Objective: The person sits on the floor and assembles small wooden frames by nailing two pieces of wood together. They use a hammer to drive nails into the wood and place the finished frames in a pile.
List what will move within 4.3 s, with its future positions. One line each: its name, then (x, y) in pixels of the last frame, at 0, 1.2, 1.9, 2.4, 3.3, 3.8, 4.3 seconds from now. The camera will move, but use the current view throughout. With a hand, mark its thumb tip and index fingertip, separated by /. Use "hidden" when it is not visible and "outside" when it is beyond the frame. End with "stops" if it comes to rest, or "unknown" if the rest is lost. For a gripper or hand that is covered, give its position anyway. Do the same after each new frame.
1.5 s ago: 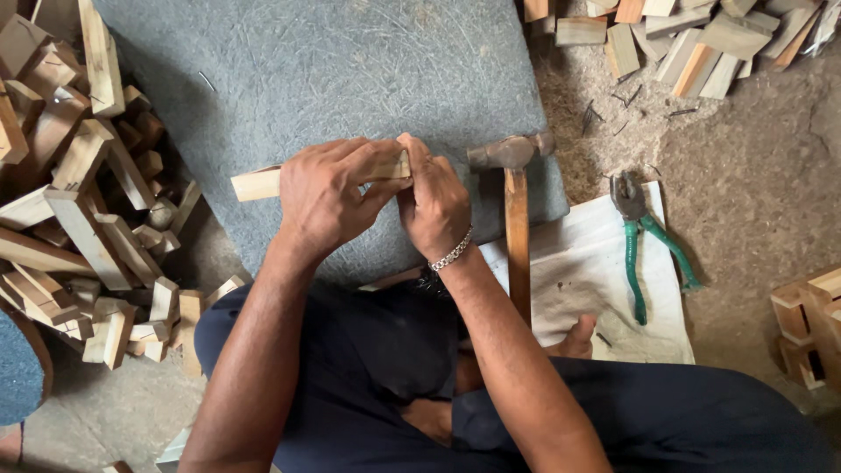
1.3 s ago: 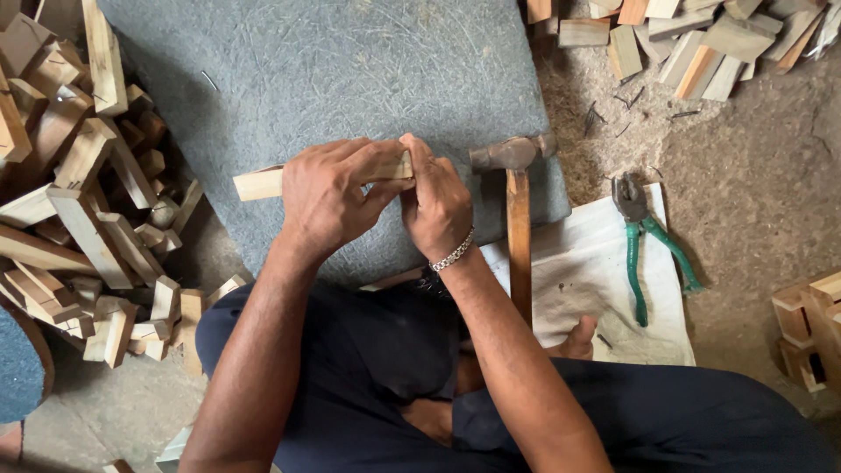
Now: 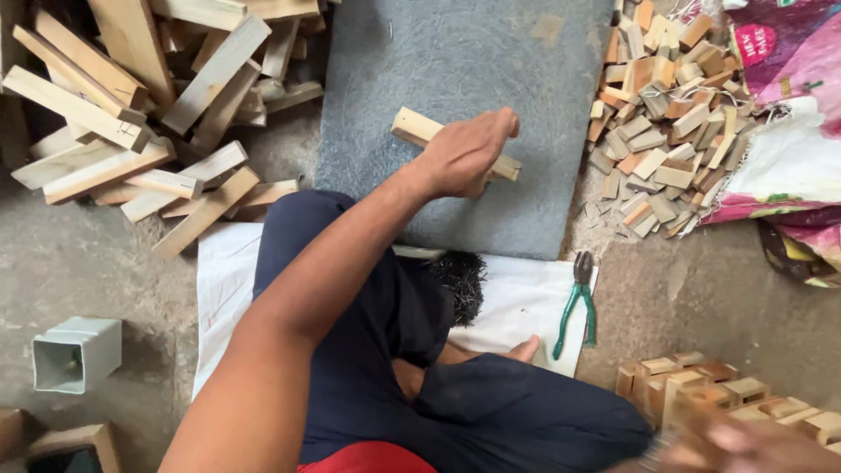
ball-peen hammer with wooden handle: (690, 427) (588, 238) (588, 238) (588, 238) (527, 235) stops
finished rectangular wooden frame: (456, 146) (486, 210) outside outside hidden hidden hidden
long orange-tan wooden slat: hidden hidden hidden hidden outside (480, 219) (505, 255)
left hand: (486, 158)/(506, 133) (457, 143)/(458, 134) (474, 192)/(478, 177) (511, 211)/(503, 201) outside (451, 184)/(460, 162) (510, 251)/(503, 199)
right hand: (563, 311)/(578, 304) (466, 302)/(495, 281) outside (781, 419)/(806, 431) (490, 283)/(508, 265) (510, 306)/(527, 269) (534, 288)/(517, 274)

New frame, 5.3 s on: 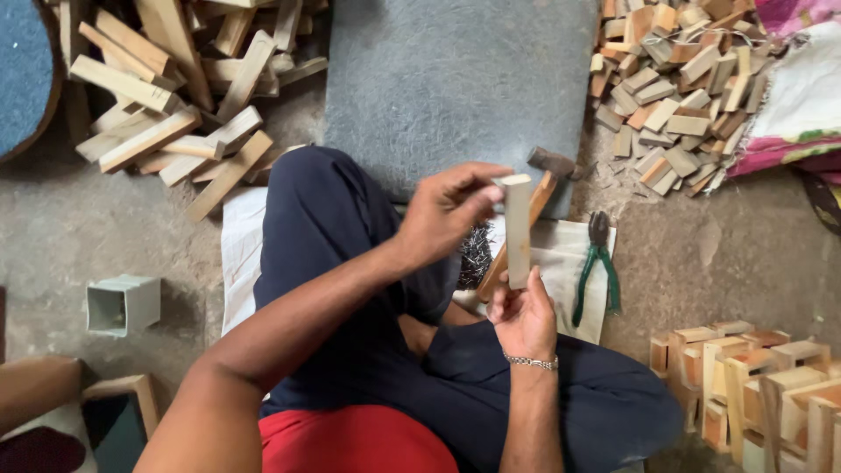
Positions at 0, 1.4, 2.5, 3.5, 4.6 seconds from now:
ball-peen hammer with wooden handle: (534, 208) (534, 208) (534, 208) (534, 208) (552, 259)
long orange-tan wooden slat: (518, 230) (449, 165) (438, 162) (446, 164) (446, 166)
short pale wooden block: hidden (627, 206) (484, 195) (482, 196) hidden
left hand: (500, 192)/(510, 171) (492, 188)/(497, 160) (476, 197)/(486, 175) (485, 198)/(489, 175) (490, 193)/(486, 182)
right hand: (541, 269)/(506, 278) (622, 220)/(647, 196) (486, 201)/(492, 173) (483, 204)/(491, 173) (528, 303)/(529, 291)

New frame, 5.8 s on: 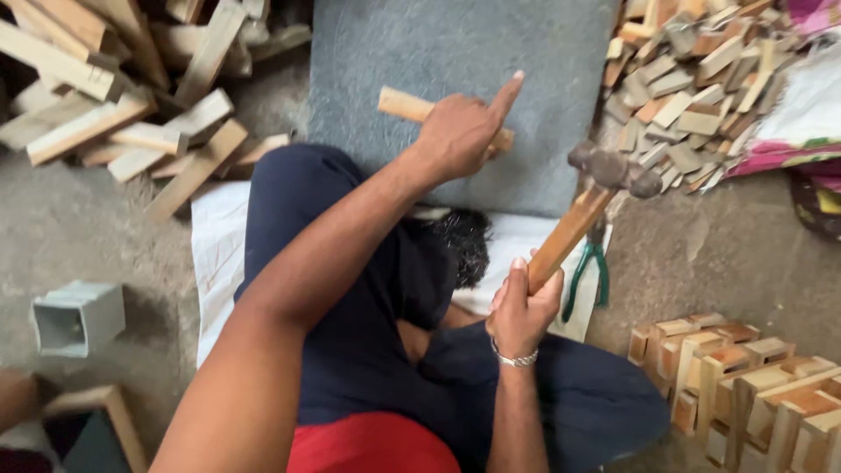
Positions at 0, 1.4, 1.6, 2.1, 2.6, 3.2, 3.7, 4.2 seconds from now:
ball-peen hammer with wooden handle: (574, 226) (521, 224) stops
long orange-tan wooden slat: (447, 121) (511, 150) (511, 131) (497, 95) (484, 102) (473, 112) (495, 110) (511, 115)
short pale wooden block: hidden hidden hidden (635, 180) (619, 202) (505, 168) (482, 158) (480, 155)
left hand: (491, 153)/(511, 78) (517, 161)/(530, 149) (516, 142)/(522, 141) (500, 130)/(517, 94) (496, 130)/(514, 101) (476, 142)/(499, 128) (495, 159)/(514, 123) (500, 157)/(515, 128)
right hand: (518, 270)/(527, 262) (549, 165)/(559, 147) (571, 157)/(583, 142) (623, 173)/(638, 180) (624, 195)/(662, 174) (503, 165)/(524, 139) (501, 155)/(513, 128) (500, 155)/(514, 130)

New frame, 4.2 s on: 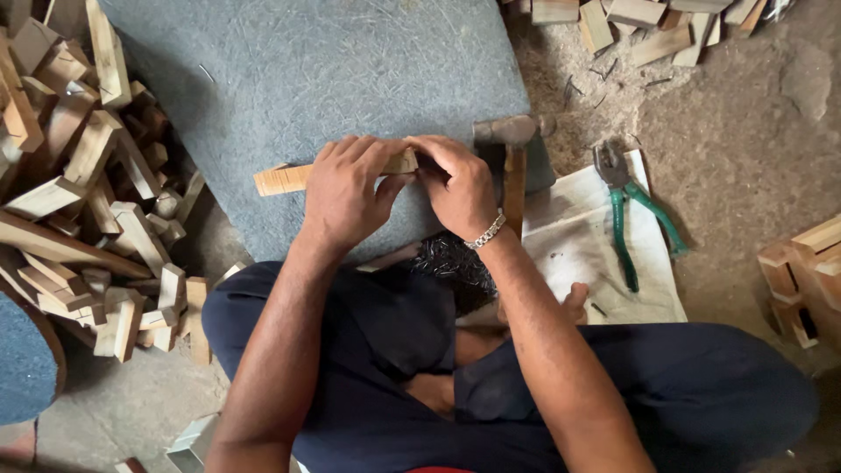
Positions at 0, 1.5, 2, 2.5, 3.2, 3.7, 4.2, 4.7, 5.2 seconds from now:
ball-peen hammer with wooden handle: (514, 187) (513, 195) (729, 328) (522, 216) (514, 195) (508, 174) (512, 172) (519, 167) (523, 157)
long orange-tan wooden slat: (336, 172) (331, 169) (348, 146) (343, 156) (386, 137) stops
short pale wooden block: hidden hidden hidden hidden (320, 149) (303, 154) stops
short pale wooden block: (418, 166) hidden hidden hidden (456, 119) (445, 112) stops
long pale wooden slat: hidden hidden hidden hidden hidden hidden (120, 236) (50, 351) (17, 419)
left hand: (408, 180)/(401, 143) (405, 175)/(371, 101) (410, 158)/(345, 75) (400, 160)/(315, 81) (316, 161)/(309, 146) (204, 211)/(165, 193) (148, 222)/(120, 226) (50, 360)/(36, 356) outside
right hand: (423, 165)/(413, 136) (483, 244)/(504, 224) (527, 339)/(533, 321) (458, 287)/(475, 280) (477, 235)/(481, 239) (466, 229)/(474, 230) (470, 224)/(478, 225) (473, 215)/(483, 215) (479, 209)/(493, 205)

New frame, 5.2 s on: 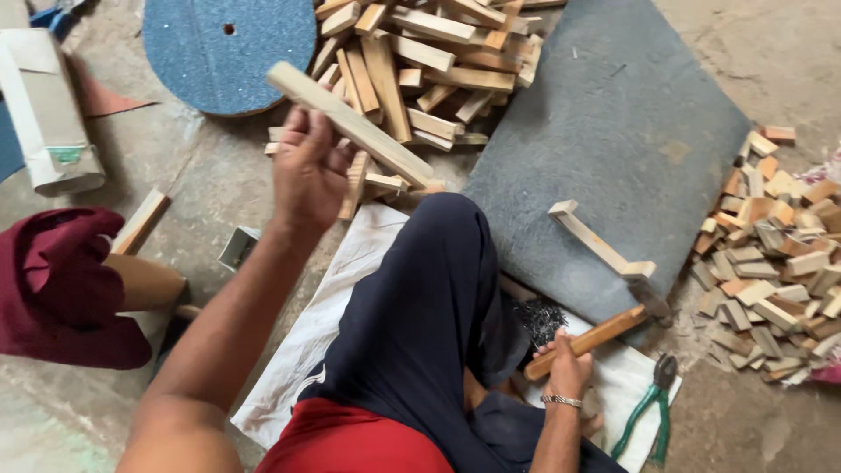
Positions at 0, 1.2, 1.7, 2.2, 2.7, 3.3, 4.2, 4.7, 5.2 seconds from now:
ball-peen hammer with wooden handle: (607, 330) (589, 332) (589, 332) (589, 332) (589, 332) (589, 332) (589, 332) (607, 341) outside
long orange-tan wooden slat: (597, 244) (588, 236) (584, 233) (577, 230) (561, 225) hidden hidden (555, 229) (555, 226)
short pale wooden block: (562, 209) (555, 195) (553, 193) hidden hidden hidden hidden hidden hidden
short pale wooden block: (639, 269) (628, 259) (623, 260) hidden hidden hidden hidden hidden hidden
long pale wooden slat: (352, 125) (668, 358) (651, 302) (585, 220) (561, 220) (572, 224) stops
left hand: (317, 114)/(324, 93) (577, 232)/(581, 228) (574, 246)/(605, 233) (592, 243)/(608, 230) (584, 257)/(605, 239) (592, 267)/(611, 246) (590, 263)/(607, 245) (593, 262)/(607, 244) (589, 255)/(638, 200)
right hand: (560, 330)/(565, 336) (641, 399)/(650, 381) (635, 350)/(658, 342) (612, 281)/(653, 265) (590, 271)/(611, 252) (593, 271)/(610, 249) (588, 298)/(628, 294) (573, 351)/(574, 348) (567, 338)/(583, 336)

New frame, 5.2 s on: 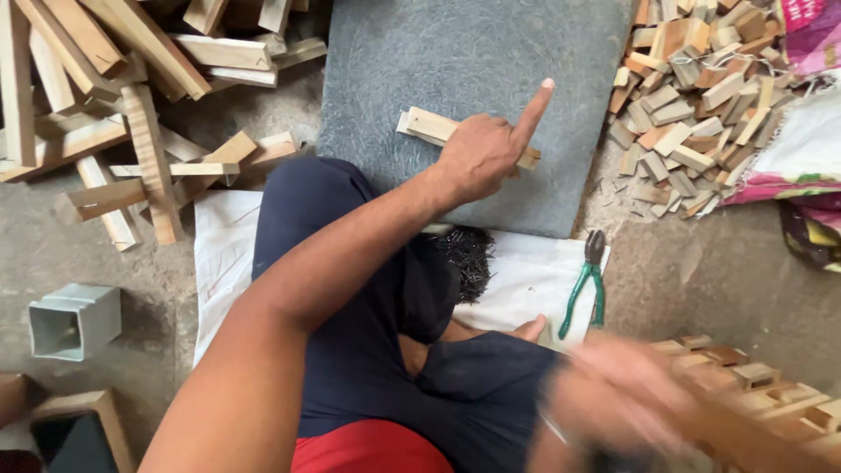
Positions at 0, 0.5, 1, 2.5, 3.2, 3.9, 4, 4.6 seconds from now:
ball-peen hammer with wooden handle: (716, 427) (567, 230) (545, 225) stops
long orange-tan wooden slat: (460, 145) (461, 145) (473, 163) hidden hidden hidden hidden hidden
long pale wooden slat: (473, 139) (464, 138) (477, 150) (489, 163) (488, 158) (497, 163) (499, 156) (520, 113)
left hand: (508, 160)/(543, 81) (512, 167)/(538, 90) (495, 108)/(463, 59) (516, 162)/(502, 163) (514, 162)/(505, 158) (511, 162)/(503, 160) (511, 157)/(502, 155) (560, 128)/(548, 118)
right hand: (511, 268)/(527, 258) (531, 263)/(529, 253) (513, 263)/(559, 251) (511, 176)/(534, 161) (515, 175)/(533, 154) (512, 174)/(534, 161) (518, 169)/(539, 155) (551, 141)/(578, 112)

